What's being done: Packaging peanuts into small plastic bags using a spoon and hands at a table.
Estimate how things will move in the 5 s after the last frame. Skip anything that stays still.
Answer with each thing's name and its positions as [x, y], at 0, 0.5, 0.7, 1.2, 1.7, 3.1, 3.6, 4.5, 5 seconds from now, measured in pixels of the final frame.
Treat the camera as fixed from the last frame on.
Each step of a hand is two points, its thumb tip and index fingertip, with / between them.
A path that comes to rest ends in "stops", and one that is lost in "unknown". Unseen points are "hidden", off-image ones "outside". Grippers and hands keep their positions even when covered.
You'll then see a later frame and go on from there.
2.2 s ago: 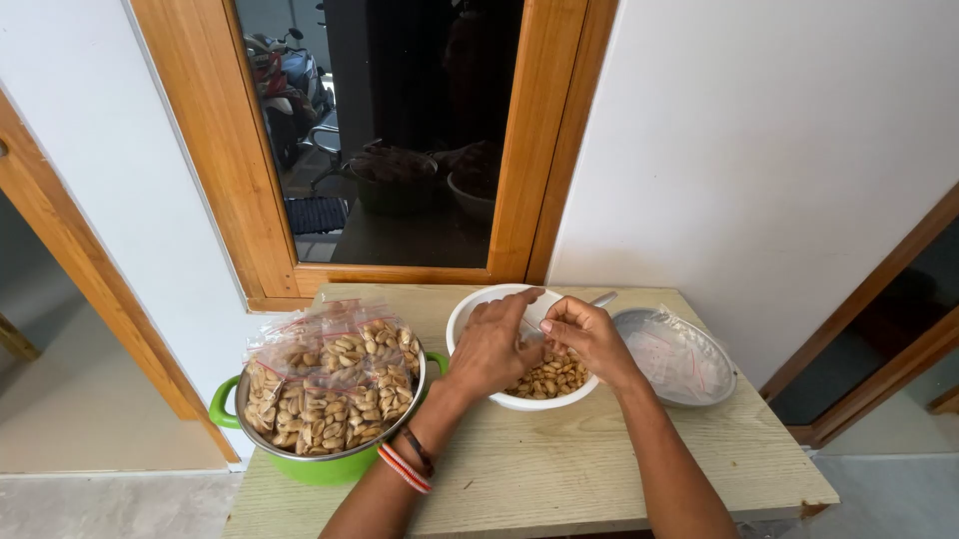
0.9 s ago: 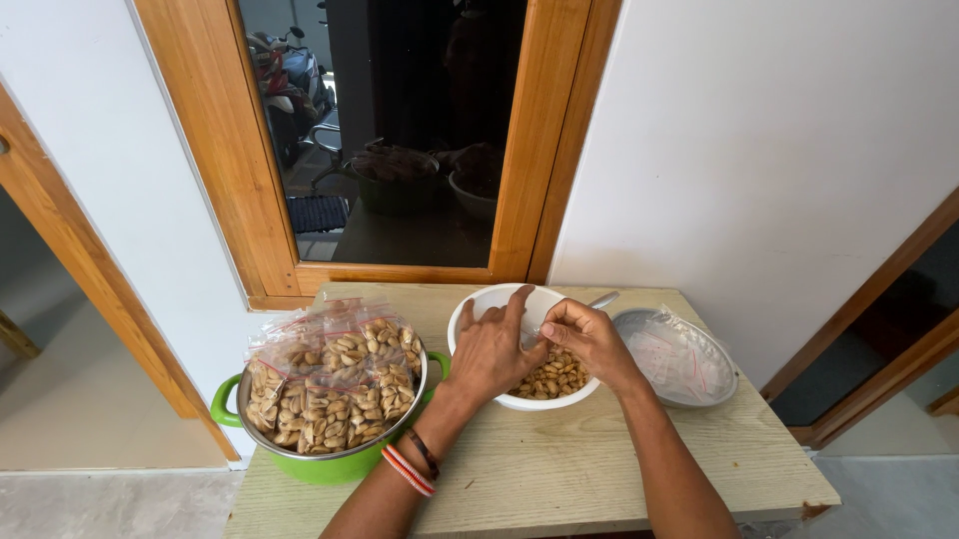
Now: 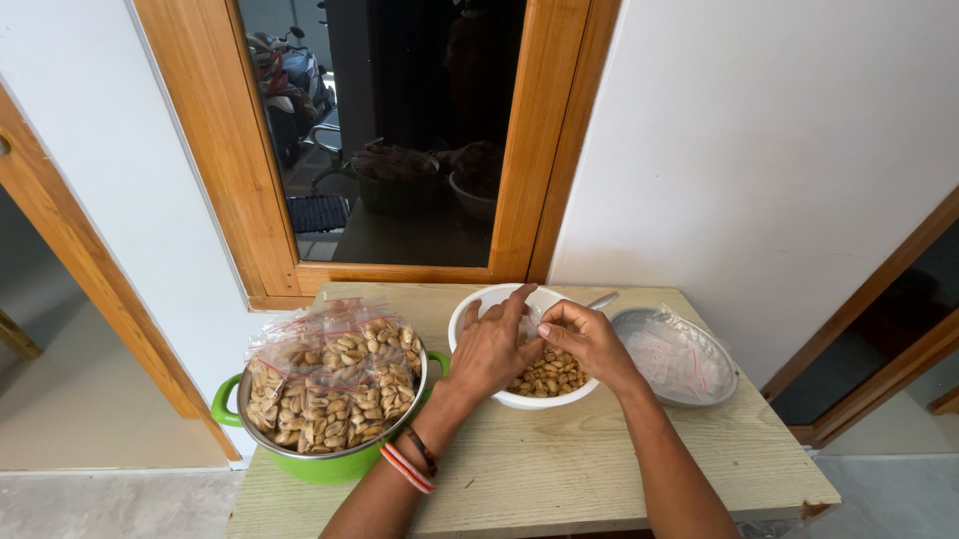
small clear zip bag: [529, 325] [519, 312] [511, 303] [508, 301] [510, 303] [514, 312] [513, 311] [512, 308] [504, 301]
metal spoon: [596, 304] [570, 317] [568, 319] [559, 307] [578, 317] [582, 268] [572, 307] [541, 386] hidden
white bowl of peanuts: [529, 355] [529, 355] [529, 355] [529, 355] [529, 355] [529, 355] [529, 355] [541, 375] [539, 373]
left hand: [541, 341]/[532, 286] [537, 327]/[523, 281] [532, 313]/[507, 270] [532, 308]/[503, 267] [531, 312]/[504, 269] [530, 321]/[509, 273] [529, 323]/[508, 275] [532, 313]/[513, 271] [522, 307]/[502, 267]
right hand: [538, 328]/[538, 327] [612, 282]/[614, 277] [598, 284]/[612, 280] [583, 294]/[578, 279] [608, 279]/[590, 297] [627, 221]/[610, 246] [606, 317]/[590, 323] [546, 416]/[540, 407] [556, 261]/[544, 282]

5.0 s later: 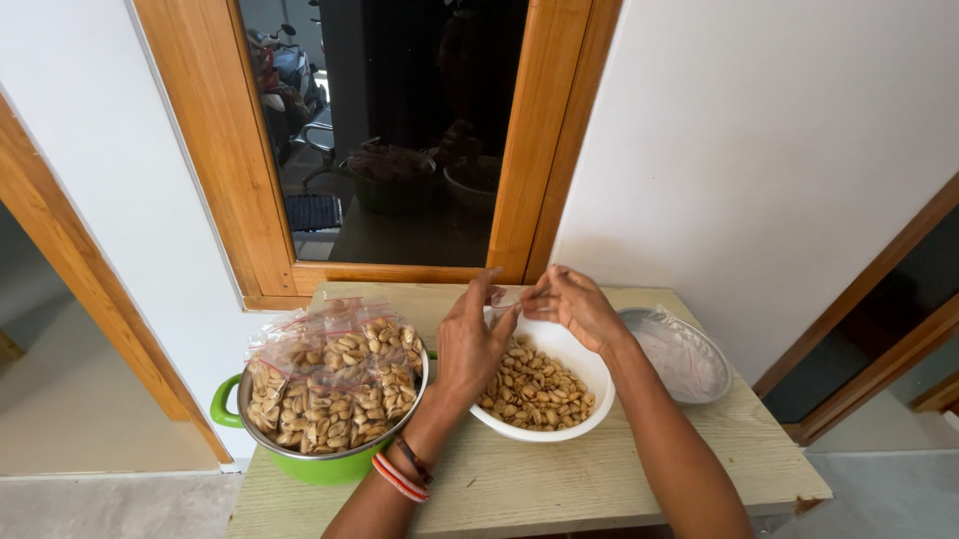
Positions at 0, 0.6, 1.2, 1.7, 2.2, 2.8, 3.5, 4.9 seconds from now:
small clear zip bag: [501, 304] [500, 301] [523, 342] [526, 342] [516, 333] [514, 335] [517, 332] [530, 326]
metal spoon: hidden hidden [578, 321] [600, 292] [581, 292] [603, 307] [577, 329] [607, 310]
left hand: [519, 310]/[499, 270] [512, 303]/[488, 264] [525, 347]/[528, 302] [531, 358]/[536, 306] [525, 347]/[520, 291] [526, 353]/[526, 295] [519, 344]/[522, 285] [521, 350]/[525, 295]
right hand: [552, 263]/[540, 285] [560, 278]/[545, 300] [613, 259]/[598, 280] [664, 241]/[638, 264] [641, 267]/[611, 283] [662, 261]/[638, 281] [603, 280]/[608, 277] [529, 340]/[526, 311]

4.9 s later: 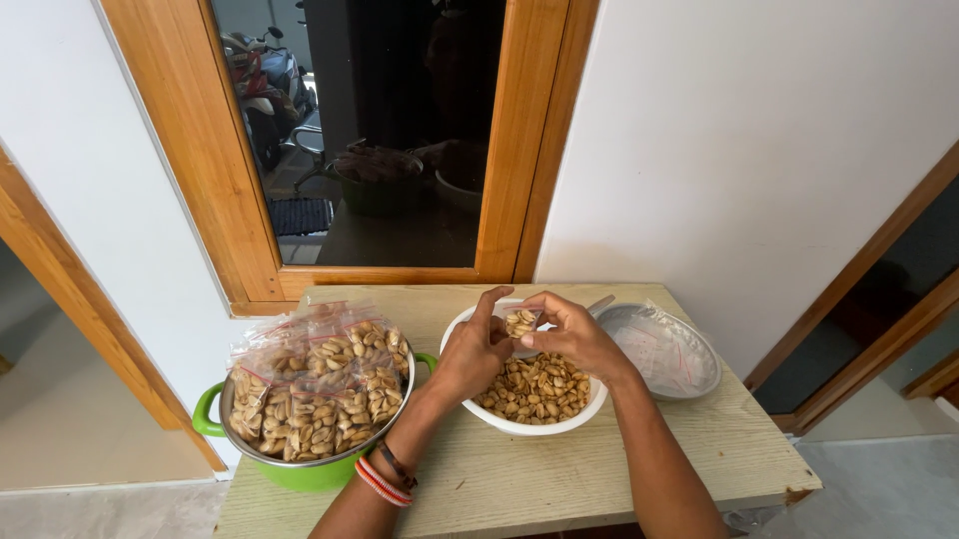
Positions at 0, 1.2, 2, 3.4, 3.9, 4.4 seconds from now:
right hand: [519, 338]/[516, 308] [534, 304]/[528, 305] [518, 324]/[513, 325] [519, 329]/[517, 321] [525, 325]/[518, 306] [522, 332]/[514, 309]

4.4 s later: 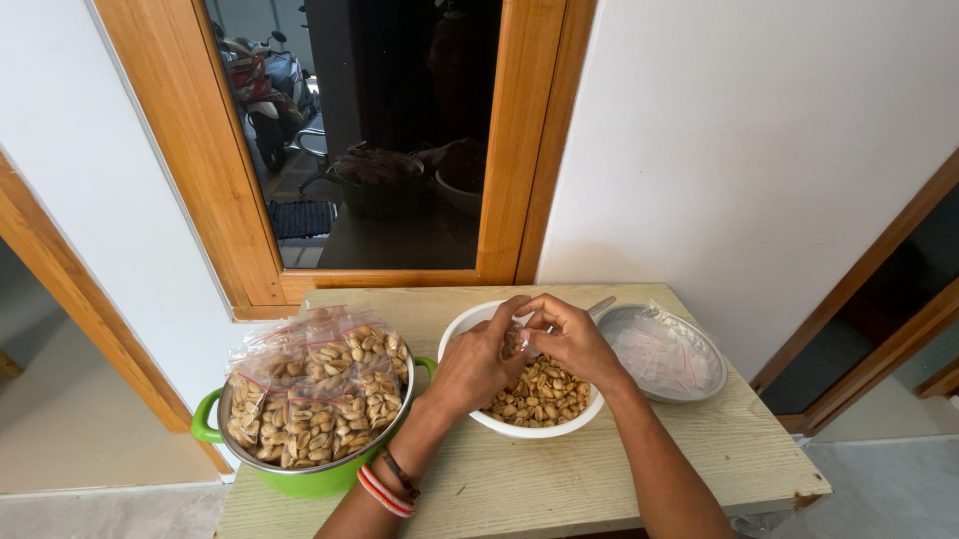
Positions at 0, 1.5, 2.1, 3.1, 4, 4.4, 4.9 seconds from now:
metal spoon: [598, 307] [598, 307] [567, 325] [556, 309] [563, 288] [548, 293] [561, 300]
left hand: [526, 358]/[529, 301] [527, 360]/[523, 298] [516, 351]/[513, 290] [511, 354]/[513, 303] [516, 355]/[510, 300] [515, 355]/[508, 298] [515, 354]/[512, 331]
right hand: [521, 335]/[514, 311] [531, 330]/[524, 328] [585, 285]/[596, 297] [590, 276]/[573, 290] [603, 236]/[590, 254] [582, 240]/[576, 260] [605, 259]/[592, 271]

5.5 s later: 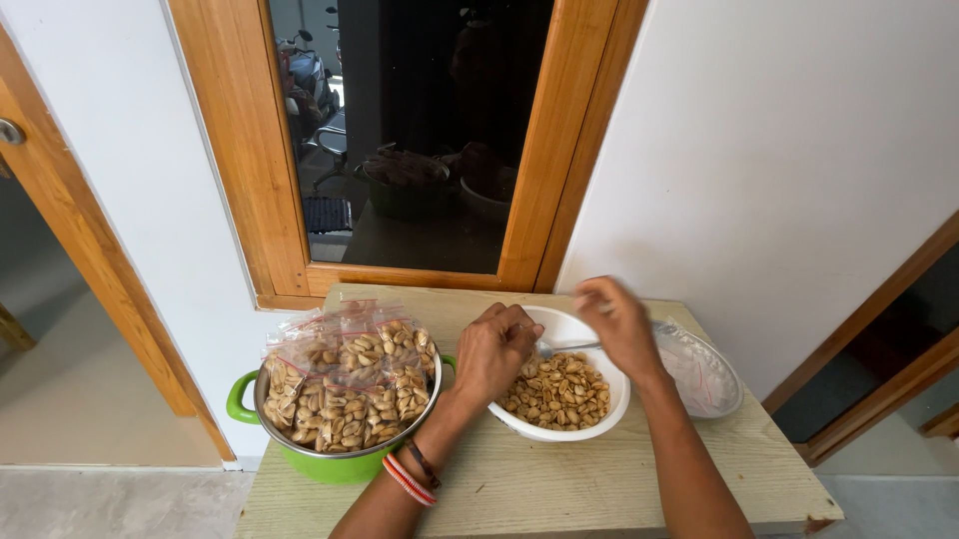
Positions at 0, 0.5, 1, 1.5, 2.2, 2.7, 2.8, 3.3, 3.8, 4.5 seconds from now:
small clear zip bag: [532, 344] [534, 338] [542, 333] [543, 329] [538, 323] [539, 336] [537, 337] [543, 331] [546, 327] [540, 320]
left hand: [537, 330]/[531, 335] [541, 325]/[537, 326] [536, 324]/[535, 322] [547, 339]/[538, 302] [547, 331]/[539, 308] [537, 319]/[540, 318] [533, 317]/[536, 318] [534, 315]/[537, 316] [546, 330]/[539, 304] [544, 331]/[534, 294]
right hand: [578, 306]/[576, 291] [530, 349]/[533, 335] [547, 314]/[543, 309] [553, 316]/[550, 312] [552, 320]/[551, 308] [552, 320]/[550, 316] [549, 321]/[547, 318] [532, 351]/[533, 294] [536, 348]/[539, 294] [544, 332]/[536, 305]

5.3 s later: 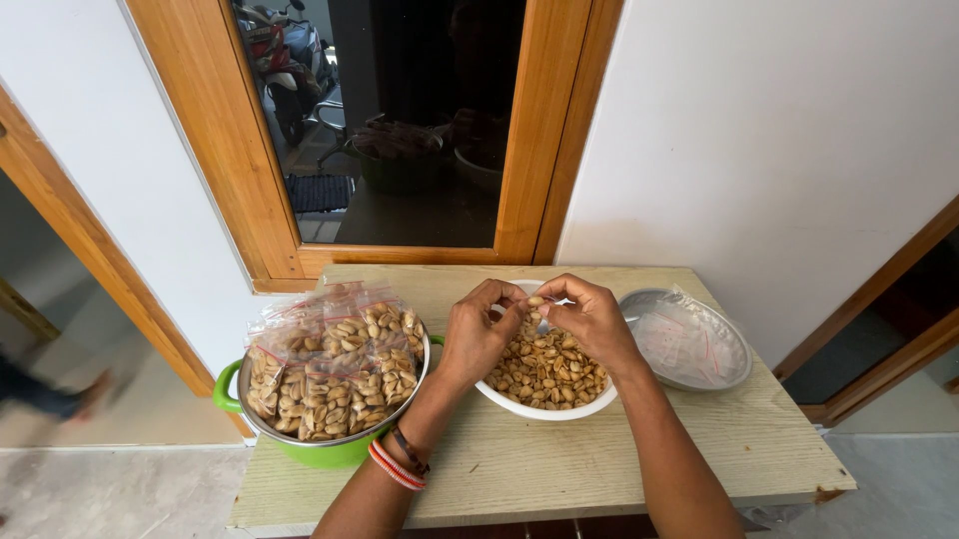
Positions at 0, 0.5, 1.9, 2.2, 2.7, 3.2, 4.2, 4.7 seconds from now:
small clear zip bag: [532, 310] [534, 306] [530, 298] [532, 292] [530, 287] [534, 289] [525, 321] [470, 346]
left hand: [526, 304]/[526, 299] [531, 304]/[528, 301] [530, 320]/[521, 313] [532, 314]/[523, 307] [534, 305]/[521, 300] [529, 314]/[522, 285] [516, 295]/[521, 298] [463, 319]/[470, 318]
right hand: [534, 311]/[532, 293] [535, 304]/[533, 296] [539, 302]/[542, 271] [535, 309]/[536, 278] [533, 319]/[536, 270] [539, 306]/[539, 272] [535, 303]/[530, 304] [616, 301]/[602, 291]

